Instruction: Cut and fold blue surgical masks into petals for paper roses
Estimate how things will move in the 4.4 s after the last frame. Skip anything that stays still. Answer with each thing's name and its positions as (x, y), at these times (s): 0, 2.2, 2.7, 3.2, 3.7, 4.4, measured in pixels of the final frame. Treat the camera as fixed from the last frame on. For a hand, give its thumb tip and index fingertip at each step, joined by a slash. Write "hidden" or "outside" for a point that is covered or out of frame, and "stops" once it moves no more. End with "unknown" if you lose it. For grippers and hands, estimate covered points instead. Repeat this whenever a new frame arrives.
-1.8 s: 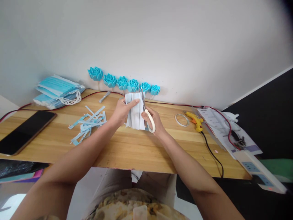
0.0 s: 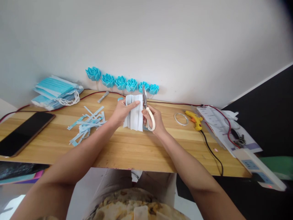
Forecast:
pleated blue-and-white mask sheet: (134, 113) (172, 112) (167, 114) (166, 116) (167, 121) (161, 118)
white-handled scissors: (146, 107) (185, 110) (180, 112) (178, 111) (180, 109) (173, 111)
pile of thin mask trimmings: (87, 124) (87, 124) (87, 124) (98, 127) (105, 124) (108, 124)
long mask edge strip: hidden hidden (59, 86) (100, 113) hidden hidden
right hand: (140, 110)/(141, 112) (180, 109)/(173, 105) (174, 112)/(168, 105) (168, 115)/(167, 108) (172, 115)/(167, 109) (164, 115)/(163, 108)

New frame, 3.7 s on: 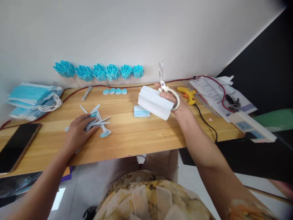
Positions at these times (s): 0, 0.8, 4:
pleated blue-and-white mask sheet: (155, 103) (149, 101) (133, 27)
white-handled scissors: (163, 86) (158, 90) (161, 109)
pile of thin mask trimmings: (93, 122) (90, 121) (84, 128)
left hand: (97, 125)/(96, 119) (87, 126)/(88, 115) unknown
right hand: (158, 95)/(153, 90) (150, 97)/(150, 90) (124, 35)/(112, 44)

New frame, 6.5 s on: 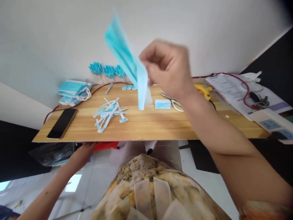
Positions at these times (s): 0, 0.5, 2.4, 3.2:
pleated blue-and-white mask sheet: (130, 62) (146, 100) stops
red plastic bag: (105, 146) (95, 148) (81, 158) (82, 163)
left hand: (87, 151)/(97, 142) (75, 159)/(80, 150) (72, 150)/(74, 143) (63, 152)/(70, 144)
right hand: (141, 61)/(141, 67) (122, 127)/(113, 106) unknown

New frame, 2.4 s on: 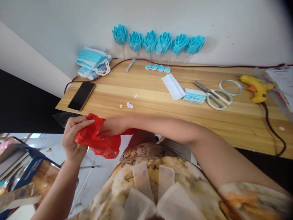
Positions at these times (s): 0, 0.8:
left hand: (93, 128)/(95, 122) (84, 127)/(89, 120)

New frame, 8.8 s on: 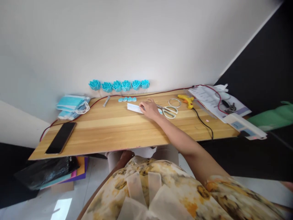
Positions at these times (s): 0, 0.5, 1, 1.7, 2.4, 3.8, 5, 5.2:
pleated blue-and-white mask sheet: (137, 109) (137, 114) (137, 114) (137, 114) (129, 105) (133, 106) (133, 104) (135, 104)
white-handled scissors: (166, 110) (166, 110) (164, 106) (175, 104) (177, 107) stops
small stack of blue mask rectangles: (160, 112) (160, 112) (160, 112) (160, 112) (146, 120) (140, 120) stops
right hand: (141, 106)/(139, 107) (151, 99)/(150, 98) (166, 112)/(165, 108) (173, 107)/(173, 104) (145, 127)/(142, 119) (137, 102)/(137, 104) (139, 100)/(140, 105) (141, 99)/(143, 105)

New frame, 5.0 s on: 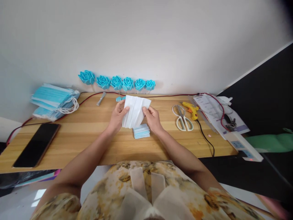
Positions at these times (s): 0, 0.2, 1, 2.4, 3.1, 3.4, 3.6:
pleated blue-and-white mask sheet: (136, 111) (138, 113) (133, 108) (130, 108) (129, 106) (132, 110) (133, 110)
left hand: (130, 107)/(128, 104) (132, 109)/(132, 110) (123, 104)/(123, 110) (122, 103)/(121, 110) (120, 101)/(120, 106) (126, 105)/(124, 110) (125, 105)/(123, 112)
right hand: (143, 107)/(142, 113) (146, 107)/(146, 113) (144, 108)/(146, 116) (136, 113)/(142, 122) (143, 107)/(143, 117) (144, 107)/(143, 116) (147, 105)/(143, 115)

